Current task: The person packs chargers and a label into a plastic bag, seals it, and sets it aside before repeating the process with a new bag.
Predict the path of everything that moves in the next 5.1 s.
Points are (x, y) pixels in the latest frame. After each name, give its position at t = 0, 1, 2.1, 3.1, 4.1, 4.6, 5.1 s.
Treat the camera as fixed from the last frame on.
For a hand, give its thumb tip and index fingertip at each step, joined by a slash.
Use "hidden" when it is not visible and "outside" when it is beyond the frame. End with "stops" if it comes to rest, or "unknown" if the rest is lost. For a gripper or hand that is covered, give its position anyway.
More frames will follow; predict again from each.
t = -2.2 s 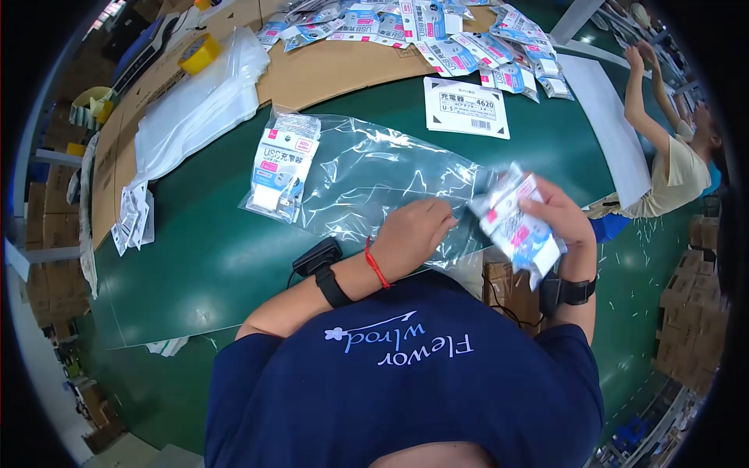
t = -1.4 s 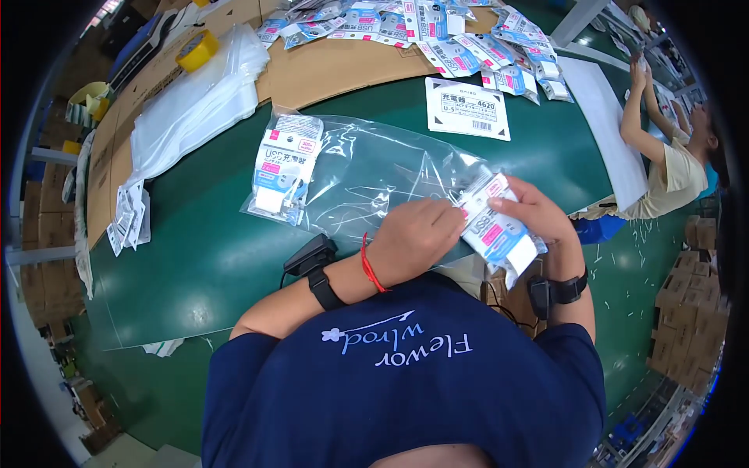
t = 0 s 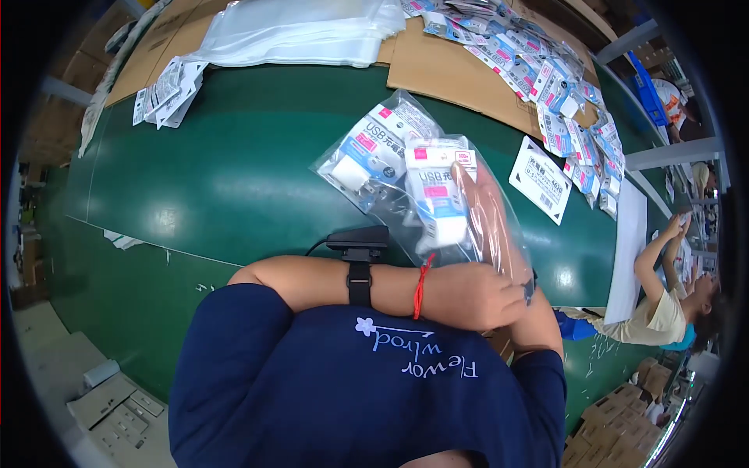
clear plastic bag: (427, 187) (407, 195) (392, 203) (423, 190) stops
bunch of packaged USB chargers: (439, 191) (366, 156) (333, 145) (344, 117) stops
bunch of packaged USB chargers: hidden hidden hidden hidden (586, 108) (468, 106) (504, 110)
left hand: (500, 312)/(512, 303) (489, 318)/(496, 309) (434, 175)/(439, 129) (383, 154)/(390, 97) (442, 192)/(451, 131) (465, 113)/(468, 93) (448, 106)/(471, 112)
right hand: (449, 166)/(440, 153) (408, 157)/(393, 155) (404, 175)/(406, 154) (444, 192)/(426, 166) (602, 128)/(609, 109) (524, 130)/(546, 91) (525, 145)/(523, 119)

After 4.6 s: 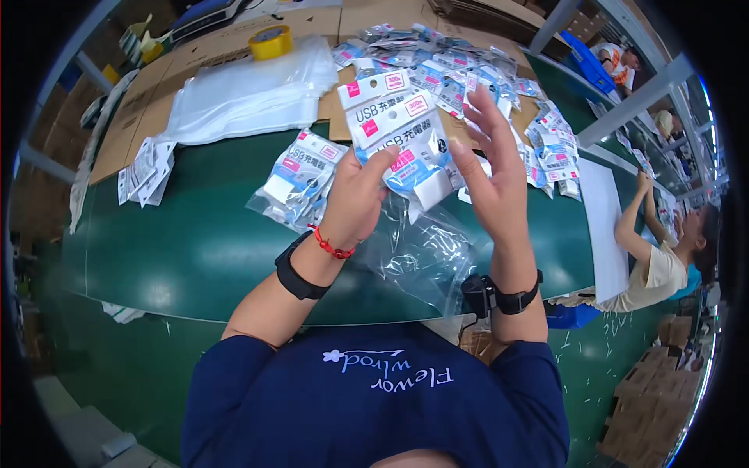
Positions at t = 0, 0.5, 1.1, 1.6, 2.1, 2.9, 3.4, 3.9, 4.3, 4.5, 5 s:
bunch of packaged USB chargers: (398, 140) (431, 134) (414, 153) (332, 202) (321, 202) (329, 199) (347, 193) (455, 203) (557, 235) (505, 296) (453, 284)
left hand: (394, 147)/(397, 128) (378, 145)/(405, 145) (377, 160)/(387, 151) (302, 179)/(332, 151) (282, 180)/(304, 147) (287, 164)/(314, 137) (331, 163)/(329, 130) (402, 190)/(388, 135) (381, 215)/(382, 184) (372, 224)/(376, 198) (373, 299)/(385, 280)
right hand: (447, 146)/(460, 103) (457, 159)/(454, 136) (439, 181)/(431, 154) (471, 150)/(475, 113) (472, 138)/(470, 114) (446, 155)/(451, 113) (376, 260)/(363, 207) (477, 207)/(469, 182) (573, 234)/(564, 220) (523, 286)/(516, 268) (460, 265)/(446, 260)

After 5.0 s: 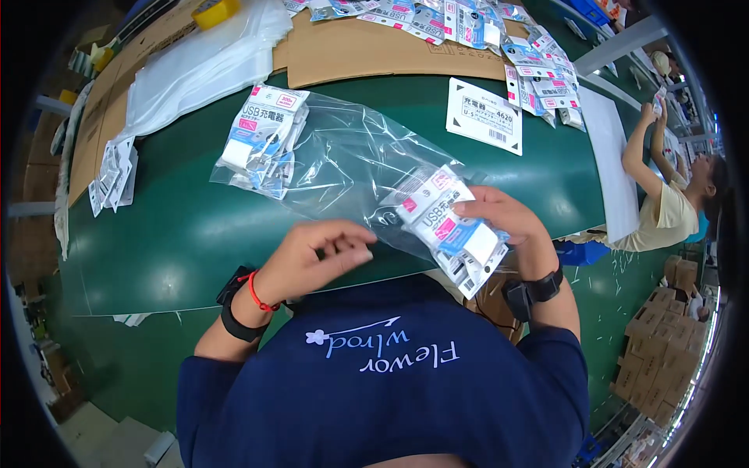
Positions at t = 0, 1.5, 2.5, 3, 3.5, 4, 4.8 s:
clear plastic bag: (345, 161) (334, 169) (323, 175) (326, 177) (332, 179) (335, 175) (345, 167)
bunch of packaged USB chargers: (451, 228) (345, 193) (303, 186) (305, 181) (309, 165) (318, 168) (339, 150)
left hand: (359, 257)/(370, 233) (471, 268)/(475, 285) (456, 326)/(465, 301) (455, 242)/(468, 217) (335, 145)/(316, 91) (313, 155)/(297, 106) (374, 192)/(367, 144)
right hand: (456, 205)/(441, 201) (391, 166)/(380, 158) (366, 189)/(360, 178) (361, 184)/(363, 158) (365, 164)/(363, 141) (394, 171)/(401, 141) (444, 195)/(428, 188)

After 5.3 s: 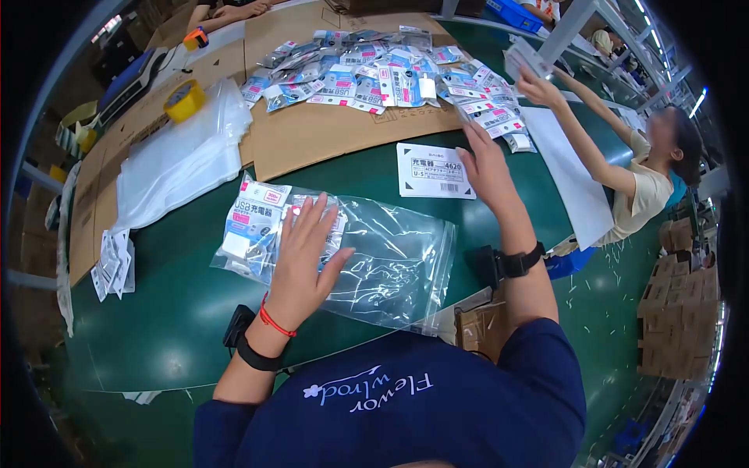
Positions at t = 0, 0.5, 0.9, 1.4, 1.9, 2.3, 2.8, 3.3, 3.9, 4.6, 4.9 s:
clear plastic bag: (337, 252) (337, 252) (337, 252) (337, 252) (337, 252) (337, 252) (337, 252) (337, 252) (334, 254) (328, 254) (309, 257)
bunch of packaged USB chargers: (463, 119) (269, 194) (247, 224) (287, 222) (294, 226) (378, 223) (374, 223) (358, 215) (458, 201) (439, 280) (376, 262)
left hand: (354, 254)/(341, 209) (266, 212)/(271, 187) (237, 235)/(251, 211) (270, 229)/(282, 209) (287, 227)/(275, 193) (374, 227)/(363, 196) (369, 222)/(365, 202) (351, 212)/(347, 195) (405, 273)/(395, 268) (414, 284)/(407, 281) (412, 295)/(413, 291)
right hand: (458, 151)/(461, 125) (345, 163)/(340, 113) (390, 152)/(393, 125) (378, 124)/(403, 104) (388, 126)/(394, 108) (401, 202)/(399, 163) (397, 193)/(401, 153) (390, 187)/(393, 149) (479, 183)/(471, 172) (424, 254)/(412, 247) (381, 254)/(364, 238)

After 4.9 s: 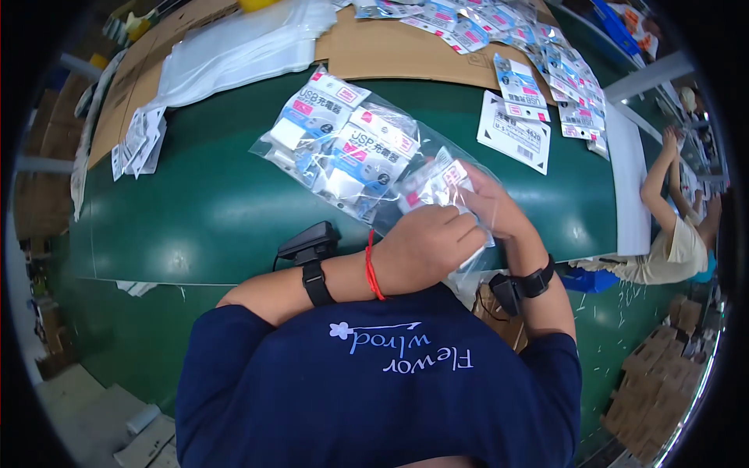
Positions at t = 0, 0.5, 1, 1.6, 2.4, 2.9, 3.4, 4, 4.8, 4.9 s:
clear plastic bag: (377, 166) (378, 167) (372, 166) (373, 164) (382, 160) (378, 163) (390, 167) (396, 174) stops
bunch of packaged USB chargers: (442, 197) (406, 191) (379, 171) (353, 158) (369, 148) (348, 144) (381, 141) stops
left hand: (465, 244)/(468, 241) (457, 263)/(469, 249) (460, 260)/(474, 244) (465, 266)/(477, 255) (473, 272)/(483, 261) (474, 266)/(489, 252) (416, 174)/(405, 127) (401, 170)/(397, 117) unknown
right hand: (444, 192)/(427, 171) (433, 177)/(426, 169) (424, 175)/(421, 176) (392, 182)/(387, 185) (418, 134)/(407, 133) (397, 186)/(396, 201) (456, 197)/(442, 193) (567, 316)/(559, 316) (504, 147)/(508, 131) (503, 148)/(505, 134)

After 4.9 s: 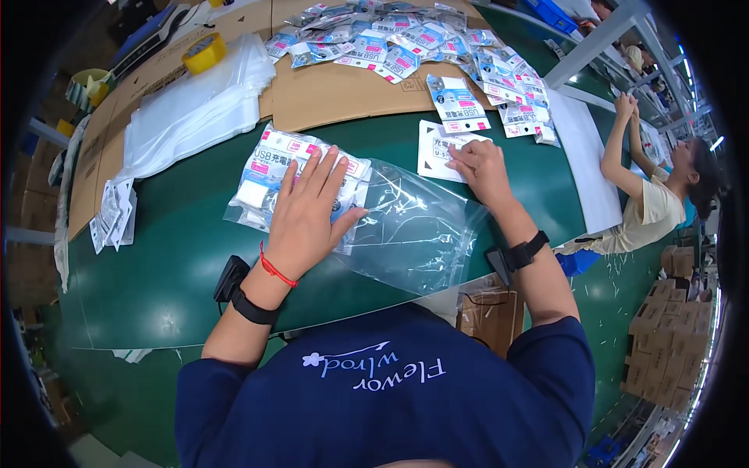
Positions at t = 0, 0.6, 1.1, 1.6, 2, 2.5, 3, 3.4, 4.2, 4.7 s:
clear plastic bag: (356, 214) (356, 214) (356, 214) (356, 214) (356, 214) (356, 214) (343, 206) (350, 200) (355, 204) (357, 212)
white printed label: (452, 153) (418, 164) (408, 168) (495, 185) (473, 253) (375, 207) (319, 187) (308, 183) (297, 179) (297, 179)
right hand: (452, 165)/(452, 150) (438, 184)/(430, 161) (481, 168)/(477, 153) (536, 203)/(536, 202) (514, 257)/(513, 257) (433, 219)/(431, 220) (387, 200)/(382, 199) (378, 190)/(377, 189) (401, 220)/(412, 229) (460, 291)/(460, 284)

